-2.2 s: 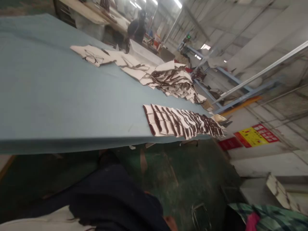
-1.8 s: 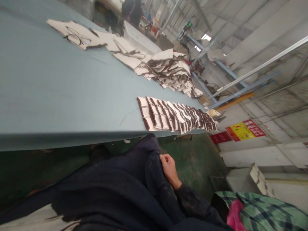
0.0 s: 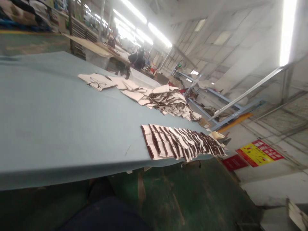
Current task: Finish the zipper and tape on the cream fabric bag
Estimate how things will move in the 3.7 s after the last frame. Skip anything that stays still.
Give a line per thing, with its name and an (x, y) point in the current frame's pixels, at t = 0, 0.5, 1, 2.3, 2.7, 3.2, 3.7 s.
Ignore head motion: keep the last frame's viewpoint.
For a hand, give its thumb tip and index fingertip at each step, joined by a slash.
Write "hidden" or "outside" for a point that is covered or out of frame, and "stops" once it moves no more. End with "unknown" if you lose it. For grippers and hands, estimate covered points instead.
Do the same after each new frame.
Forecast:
pink thread snips: hidden hidden (140, 196) outside outside outside outside

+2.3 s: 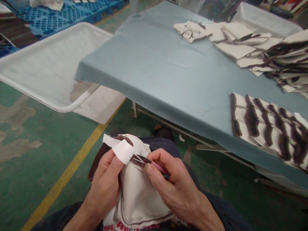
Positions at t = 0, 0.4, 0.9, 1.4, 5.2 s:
cream fabric bag with brown lining: (134, 186) (134, 186) (135, 184) hidden (150, 172)
pink thread snips: (150, 164) (148, 163) (150, 161) (149, 161) (218, 108)
white tape strip: (122, 150) (122, 150) (123, 149) hidden (138, 148)
left hand: (131, 146)/(133, 144) (133, 145)/(134, 144) (137, 145)/(137, 145) unknown
right hand: (144, 166)/(146, 173) (144, 165)/(144, 173) (143, 165)/(145, 173) (142, 164)/(145, 173) (155, 126)/(142, 130)

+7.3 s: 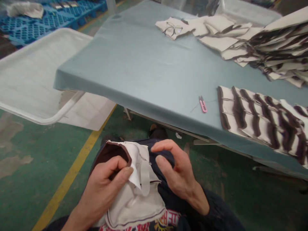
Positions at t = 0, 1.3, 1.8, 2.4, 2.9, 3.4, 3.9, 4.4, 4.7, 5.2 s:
cream fabric bag with brown lining: (129, 189) (126, 193) (131, 191) (129, 191) (123, 193) (121, 185) (123, 176) (133, 174) (137, 164) (129, 152)
white tape strip: (142, 176) (133, 193) (134, 189) (136, 191) (134, 202) (139, 181) (131, 179) (113, 175) (142, 171) (139, 156)
left hand: (128, 164)/(117, 182) (128, 167)/(112, 188) (127, 172)/(120, 191) (130, 176)/(130, 188) (126, 166)/(125, 178) (124, 164)/(125, 176) (112, 161)/(99, 179) (103, 143)/(101, 158) (115, 108)/(126, 136) (133, 137)/(126, 151)
right hand: (153, 156)/(151, 155) (127, 171)/(139, 173) (131, 167)/(139, 170) (123, 169)/(138, 175) (126, 159)/(141, 169) (129, 165)/(133, 169) (142, 150)/(144, 151) (139, 158)/(155, 158) (163, 110)/(173, 116) (140, 135)/(142, 131)

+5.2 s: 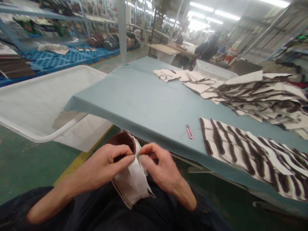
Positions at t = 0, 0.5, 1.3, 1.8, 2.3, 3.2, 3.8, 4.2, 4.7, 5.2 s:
cream fabric bag with brown lining: (129, 170) (119, 175) (115, 168) (125, 175) (129, 184) (138, 180) (138, 180) (136, 179) (138, 179) (145, 181)
white tape strip: (137, 175) (126, 178) (113, 197) (150, 172) (133, 152) (164, 158) (172, 158) (171, 170) (163, 164) (148, 155)
left hand: (135, 156)/(126, 169) (126, 178)/(126, 183) (127, 169)/(126, 174) (129, 178)/(113, 187) (129, 173)/(115, 194) (124, 173)/(133, 170) (129, 184)/(131, 185) (118, 197)/(129, 191) (127, 184)/(135, 183) (139, 163)/(135, 175)
right hand: (139, 155)/(141, 152) (121, 177)/(135, 181) (92, 219)/(111, 227) (141, 155)/(140, 165) (127, 159)/(138, 167) (162, 141)/(156, 162) (193, 136)/(183, 140) (165, 158)/(169, 164) (153, 164)/(150, 169) (140, 164)/(149, 166)

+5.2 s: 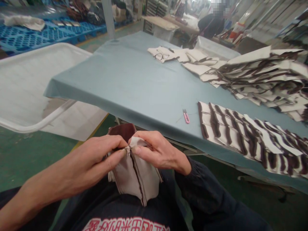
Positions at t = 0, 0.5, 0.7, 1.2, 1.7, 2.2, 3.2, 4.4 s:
cream fabric bag with brown lining: (134, 168) (127, 174) stops
white tape strip: (137, 142) (136, 145) (136, 145) (135, 149) (135, 153) (135, 152) (136, 147) (135, 154)
left hand: (127, 150)/(123, 162) (118, 156)/(123, 163) (117, 157)/(119, 166) (119, 154)/(108, 174) (117, 161)/(119, 171) (117, 158)/(124, 167) (120, 157)/(121, 165) (122, 168)/(114, 175)
right hand: (127, 151)/(139, 153) (118, 163)/(132, 158) (121, 157)/(128, 156) (120, 164)/(128, 160) (124, 164)/(130, 161) (127, 160)/(129, 159) (124, 159)/(130, 156) (125, 161)/(132, 164)

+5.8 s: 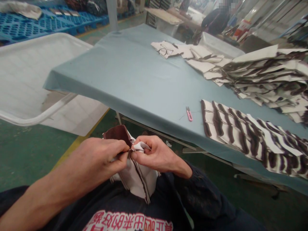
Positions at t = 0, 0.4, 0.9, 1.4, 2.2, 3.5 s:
cream fabric bag with brown lining: (135, 168) (129, 170) (125, 172) (125, 170) (127, 172) (125, 174)
white tape strip: (141, 147) (137, 149) (133, 151) (135, 150) (136, 142) (144, 153)
left hand: (120, 152)/(121, 161) (117, 154)/(113, 165) (113, 159)/(109, 169) (116, 160)/(116, 168) (113, 146)/(117, 158) (115, 157)/(107, 172)
right hand: (129, 161)/(135, 156) (114, 168)/(132, 160) (109, 174)/(126, 163) (122, 162)/(126, 158) (126, 155)/(131, 153) (125, 164)/(133, 164)

